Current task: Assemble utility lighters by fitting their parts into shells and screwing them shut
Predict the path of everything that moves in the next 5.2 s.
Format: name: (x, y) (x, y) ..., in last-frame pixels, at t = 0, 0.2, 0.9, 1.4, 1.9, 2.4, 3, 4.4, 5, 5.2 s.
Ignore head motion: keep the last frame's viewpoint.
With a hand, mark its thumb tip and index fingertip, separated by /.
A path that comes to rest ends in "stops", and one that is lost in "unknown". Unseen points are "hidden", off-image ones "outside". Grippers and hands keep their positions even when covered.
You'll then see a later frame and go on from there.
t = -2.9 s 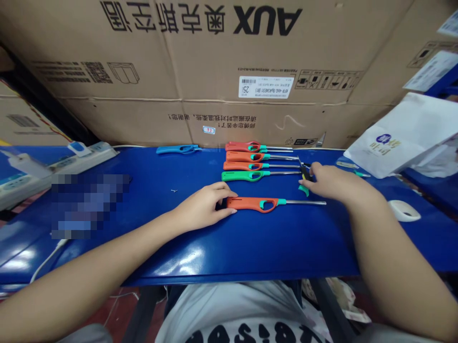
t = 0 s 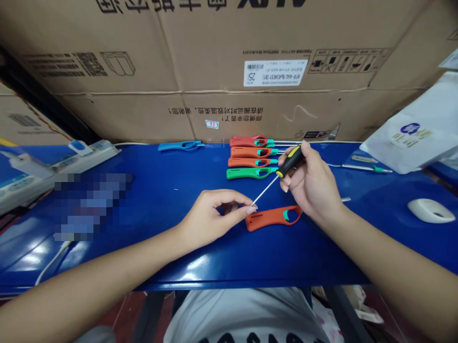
black and yellow screwdriver: (281, 173) (280, 174) (282, 175) (282, 177) (281, 192) (272, 195) (274, 198) (269, 198) (266, 194) (270, 198)
tiny silver screw: (252, 205) (251, 206) (252, 207) (253, 207) (256, 216) (252, 216) (251, 217) hidden hidden hidden
left hand: (254, 209)/(255, 210) (254, 211)/(254, 212) (253, 211)/(256, 211) (254, 213)/(255, 212) (257, 228)/(258, 219) (255, 234)/(262, 211) stops
right hand: (307, 132)/(290, 155) (308, 135)/(289, 153) (315, 140)/(297, 149) (313, 144)/(294, 151) (302, 172)/(284, 165) (287, 183)/(273, 177) (291, 192)/(275, 183) (271, 198)/(267, 167) (269, 195)/(261, 154) (267, 197)/(262, 164)

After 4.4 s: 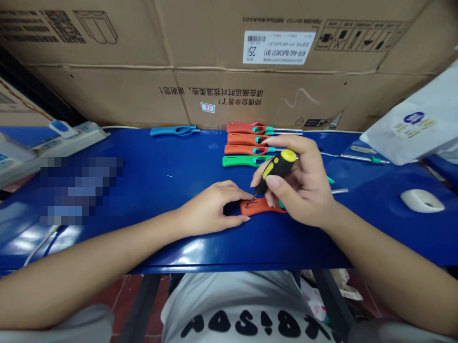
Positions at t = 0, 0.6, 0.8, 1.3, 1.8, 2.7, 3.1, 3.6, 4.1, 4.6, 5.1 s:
black and yellow screwdriver: (266, 183) (263, 180) (266, 183) (262, 182) (260, 186) (265, 191) (268, 193) (238, 203) (232, 208) (276, 157) (262, 178)
right hand: (268, 183)/(265, 150) (266, 180)/(259, 136) (263, 183)/(260, 147) (275, 181)/(261, 139) (266, 184)/(255, 152) (268, 195)/(256, 161) (265, 193)/(260, 156) (263, 189)/(241, 179) (242, 213)/(236, 195) (306, 127)/(306, 120) (262, 183)/(266, 143)

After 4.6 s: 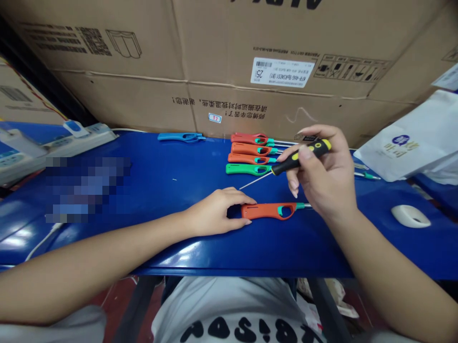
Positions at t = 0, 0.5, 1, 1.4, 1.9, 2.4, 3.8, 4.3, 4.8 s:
orange utility lighter: (276, 211) (273, 211) (271, 212) (263, 213) (272, 210) (272, 211) (272, 208) (269, 208) (265, 208)
black and yellow screwdriver: (279, 168) (266, 186) (264, 187) (252, 186) (257, 188) (272, 187) (264, 187) (263, 188) (263, 192)
right hand: (306, 145)/(306, 138) (266, 190)/(271, 156) (263, 195)/(261, 159) (249, 197)/(238, 166) (260, 187)/(241, 164) (262, 189)/(253, 168) (265, 185)/(251, 159) (265, 186)/(252, 162) (262, 191)/(248, 175)

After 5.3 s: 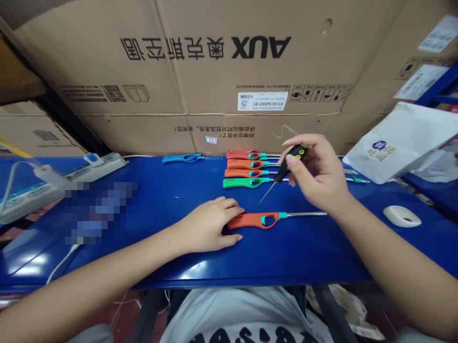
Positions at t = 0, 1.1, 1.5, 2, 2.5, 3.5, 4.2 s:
orange utility lighter: (260, 220) (253, 153) (253, 153) (254, 153) (254, 151) (257, 160) (257, 160)
black and yellow screwdriver: (281, 174) (322, 180) (326, 191) stops
blue lighter shell half: (182, 157) (182, 157) (182, 157) (182, 157) (182, 157) hidden (244, 207)
blue lighter shell half: (182, 160) (182, 160) (182, 160) (182, 160) (182, 160) hidden (244, 211)
left hand: (238, 235)/(247, 215) (237, 153)/(236, 152) (238, 153)/(239, 149) (239, 154)/(236, 153) (238, 152)/(235, 149) unknown
right hand: (287, 160)/(284, 149) (309, 182)/(308, 178) (316, 173)/(316, 172) (352, 150)/(349, 150) (336, 153)/(334, 150) (306, 164)/(303, 163) (256, 217)/(260, 214)

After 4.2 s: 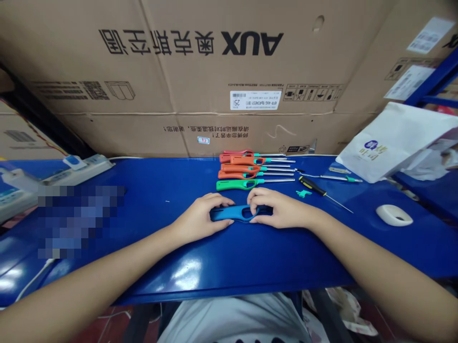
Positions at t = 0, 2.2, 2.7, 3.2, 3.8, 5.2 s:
blue lighter shell half: (238, 212) (245, 242) (241, 223) (235, 223) stops
blue lighter shell half: (238, 216) (236, 210) (232, 206) (232, 206) (226, 204) (232, 203)
metal nozzle tube with wires and teal collar: (333, 178) (331, 181) (327, 175) (308, 159) (261, 198) (259, 213)
left hand: (231, 221)/(235, 206) (226, 228)/(233, 226) (226, 219)/(226, 220) (213, 218)/(217, 219) (227, 212)/(225, 201) (227, 207)/(230, 206)
right hand: (251, 221)/(255, 218) (324, 179)/(322, 175) (318, 173)/(318, 172) (297, 161)/(293, 159) (254, 195)/(252, 201) (254, 218)/(251, 220)

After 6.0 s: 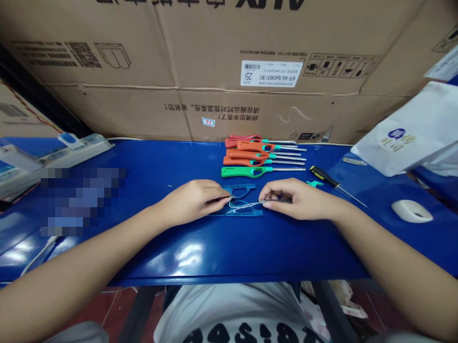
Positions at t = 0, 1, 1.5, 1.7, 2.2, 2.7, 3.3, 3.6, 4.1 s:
metal nozzle tube with wires and teal collar: (270, 201) (270, 213) (269, 212) (268, 211) stops
left hand: (229, 202)/(233, 201) (229, 210)/(232, 211) (229, 213)/(232, 212) (227, 217)/(231, 211) (229, 216)/(232, 211) (229, 211)/(232, 207) (231, 206)/(233, 206) (232, 208)/(235, 207) (233, 207)/(238, 210)
right hand: (264, 206)/(262, 206) (266, 216)/(267, 218) (264, 214)/(264, 219) (263, 213)/(267, 218) (255, 213)/(263, 214) (255, 214)/(248, 212) (254, 215)/(253, 219) (252, 215)/(248, 213) (253, 209)/(250, 212)

